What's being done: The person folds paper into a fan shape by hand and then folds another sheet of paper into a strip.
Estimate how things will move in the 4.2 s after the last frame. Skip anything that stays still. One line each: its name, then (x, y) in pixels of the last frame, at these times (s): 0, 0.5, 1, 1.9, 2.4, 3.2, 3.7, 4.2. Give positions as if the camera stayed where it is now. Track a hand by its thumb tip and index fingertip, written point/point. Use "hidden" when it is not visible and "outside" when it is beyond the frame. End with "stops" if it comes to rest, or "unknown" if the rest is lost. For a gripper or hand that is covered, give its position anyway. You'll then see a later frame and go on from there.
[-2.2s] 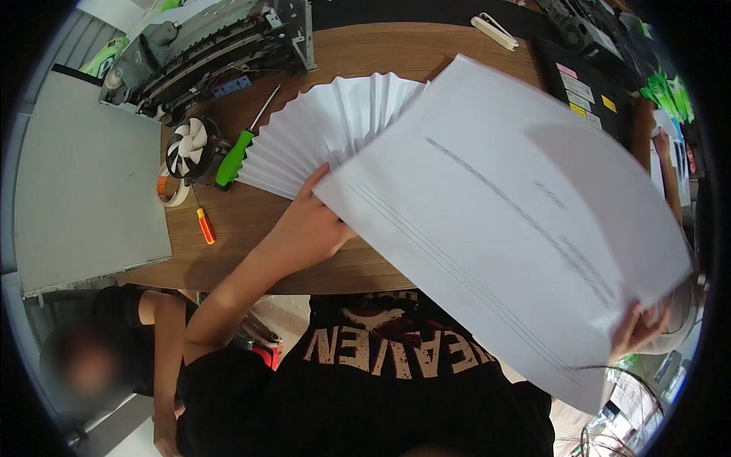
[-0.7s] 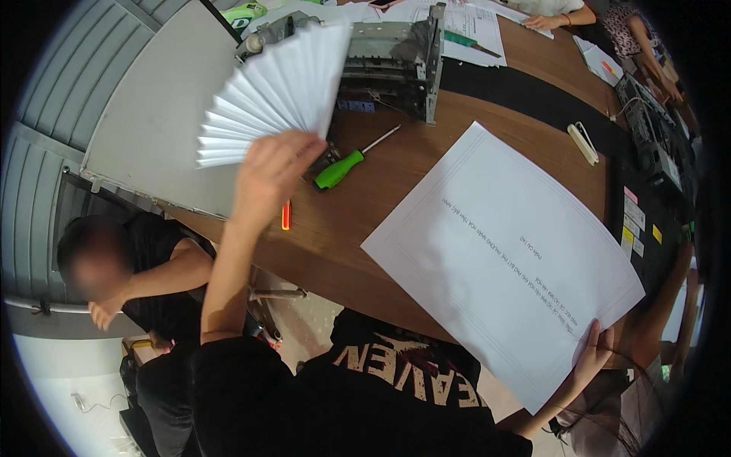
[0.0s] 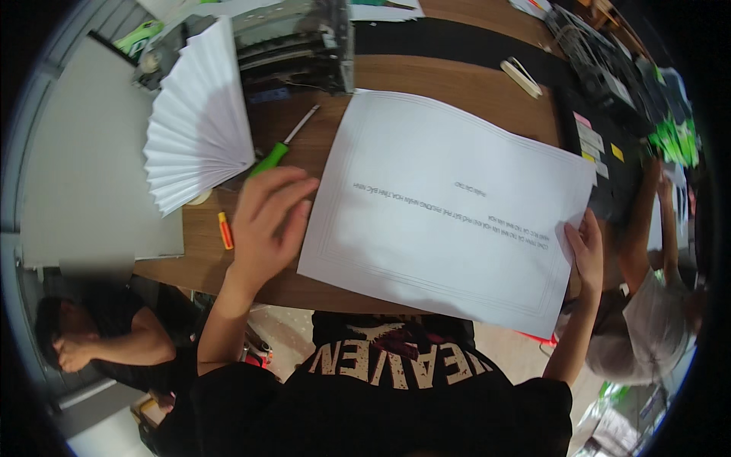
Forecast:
large white printed paper sheet: (451, 206) (447, 211) (443, 210) (498, 125) (442, 190) (437, 195) (432, 206) (434, 208)
left hand: (296, 201)/(307, 179) (401, 302)/(433, 268) (394, 318)/(435, 284) (508, 337)/(541, 292) (420, 296)/(445, 266) (358, 287)/(365, 274) (325, 282)/(336, 271) (297, 272)/(296, 263)
right hand: (567, 226)/(574, 205) (563, 217)/(577, 193) (520, 324)/(528, 288) (540, 287)/(551, 244) (460, 287)/(444, 266) (507, 292)/(501, 277) (520, 287)/(523, 277) (545, 279)/(546, 271)

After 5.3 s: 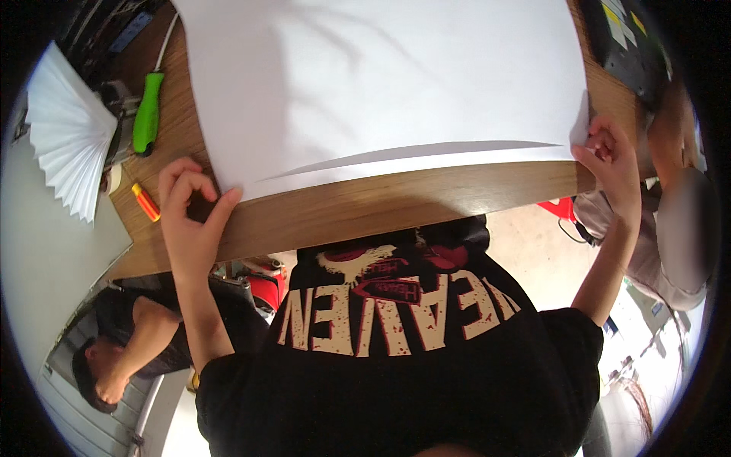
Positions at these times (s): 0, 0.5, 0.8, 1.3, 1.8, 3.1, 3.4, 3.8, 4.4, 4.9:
large white printed paper sheet: (388, 69) (374, 69) (379, 73) (392, 75) (395, 75) (399, 84) (397, 80) (393, 72) (403, 32) hidden
left hand: (234, 194)/(208, 202) (240, 197)/(236, 190) (248, 220)/(259, 194) (276, 234)/(296, 195) (303, 240)/(302, 190) (395, 238)/(400, 169) (376, 233)/(383, 166) (316, 238)/(282, 185) (464, 169)/(471, 158) unknown
right hand: (576, 151)/(586, 133) (592, 147)/(597, 141) (586, 147)/(591, 141) (583, 158)/(579, 149) (567, 182)/(565, 150) (468, 231)/(476, 156) (484, 213)/(500, 146) (550, 188)/(564, 154) (530, 197)/(543, 183) (610, 279)/(689, 303)

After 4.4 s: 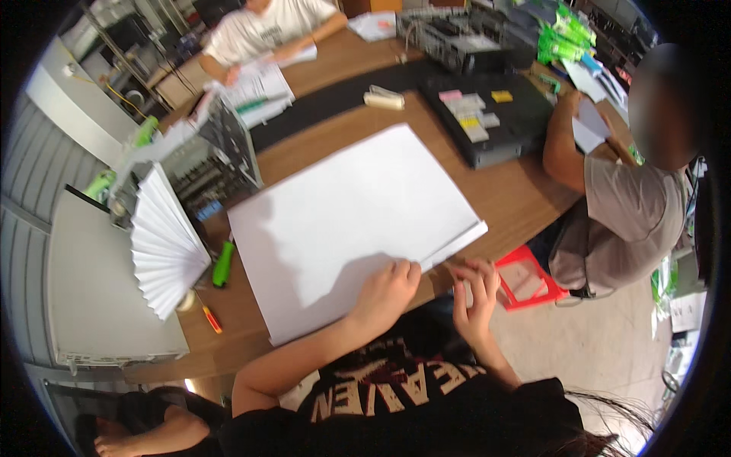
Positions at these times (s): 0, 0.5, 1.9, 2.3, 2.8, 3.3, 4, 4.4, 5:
large white printed paper sheet: (348, 223) (409, 139) (367, 242) (360, 242) (361, 243) (363, 246) (350, 253) (356, 251) (359, 251)
left hand: (405, 285)/(405, 277) (434, 214)/(429, 197) (308, 336)/(311, 322) (283, 332)/(281, 321) (276, 317)/(271, 309) (274, 317)/(270, 315) (283, 331)/(292, 313) (330, 347)/(320, 309) (361, 342)/(347, 299)
right hand: (456, 283)/(457, 269) (423, 262)/(445, 223) (477, 276)/(468, 260) (499, 261)/(495, 251) (498, 241)/(500, 239) (494, 239)/(496, 237) (496, 246)/(484, 240) (450, 291)/(442, 260) (411, 325)/(401, 277)

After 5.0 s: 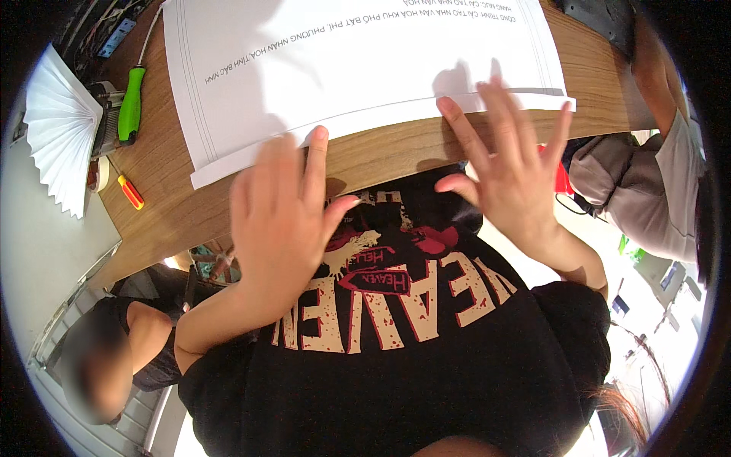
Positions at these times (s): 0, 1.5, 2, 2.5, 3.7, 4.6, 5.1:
large white printed paper sheet: (360, 48) hidden outside (358, 10) (345, 27) (328, 38) (348, 27)
left hand: (346, 204)/(328, 132) (521, 111)/(620, 29) (337, 141)/(356, 118) (306, 148)/(315, 126) (218, 145)/(210, 142) (215, 147)/(204, 136) (209, 165)/(230, 136)

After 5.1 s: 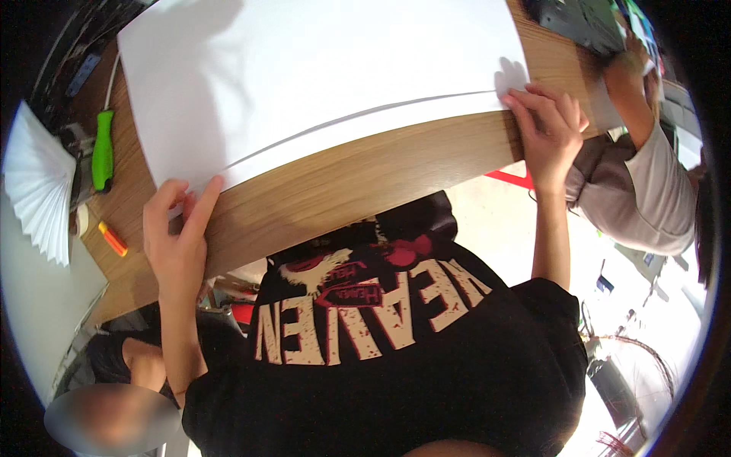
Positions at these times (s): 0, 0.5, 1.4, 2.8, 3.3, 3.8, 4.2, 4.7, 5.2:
large white printed paper sheet: (320, 59) (346, 58) (329, 66) outside outside (348, 58) (350, 56) (344, 49) (338, 47)
left hand: (189, 208)/(207, 180) (228, 222)/(230, 175) (356, 210)/(339, 137) unknown
right hand: (508, 100)/(517, 96) (480, 152)/(485, 99) (390, 210)/(408, 109) (528, 133)/(623, 23) (442, 123)/(414, 94) (444, 155)/(438, 136) (492, 142)/(487, 125) (506, 119)/(503, 108) (524, 89)/(524, 85)

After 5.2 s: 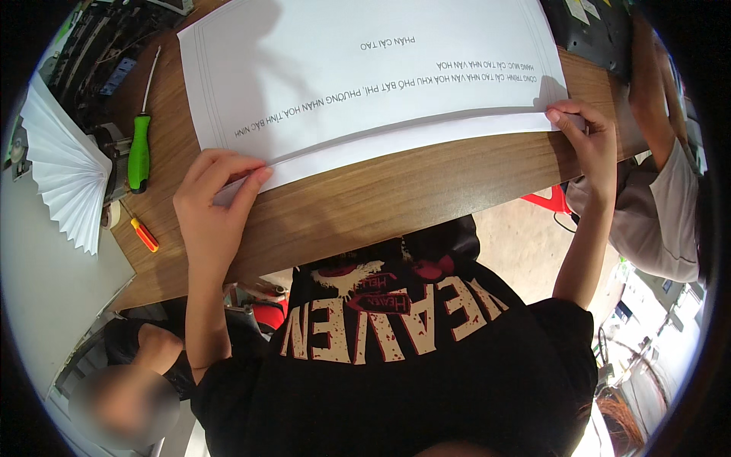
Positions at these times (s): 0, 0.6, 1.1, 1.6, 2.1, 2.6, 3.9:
large white printed paper sheet: (371, 71) (366, 74) (365, 76) (364, 76) (379, 76) (398, 79) (386, 81)
left hand: (262, 171)/(255, 165) (242, 167)/(225, 170) (241, 161)/(222, 170) (248, 174)/(264, 153) (282, 201)/(320, 163) (329, 178)/(343, 143) (375, 186)/(408, 144)
right hand: (550, 115)/(551, 110) (553, 115)/(559, 113) (553, 114)/(559, 113) (556, 114)/(562, 106) (547, 136)/(534, 117) (507, 159)/(506, 128) (477, 191)/(463, 136)

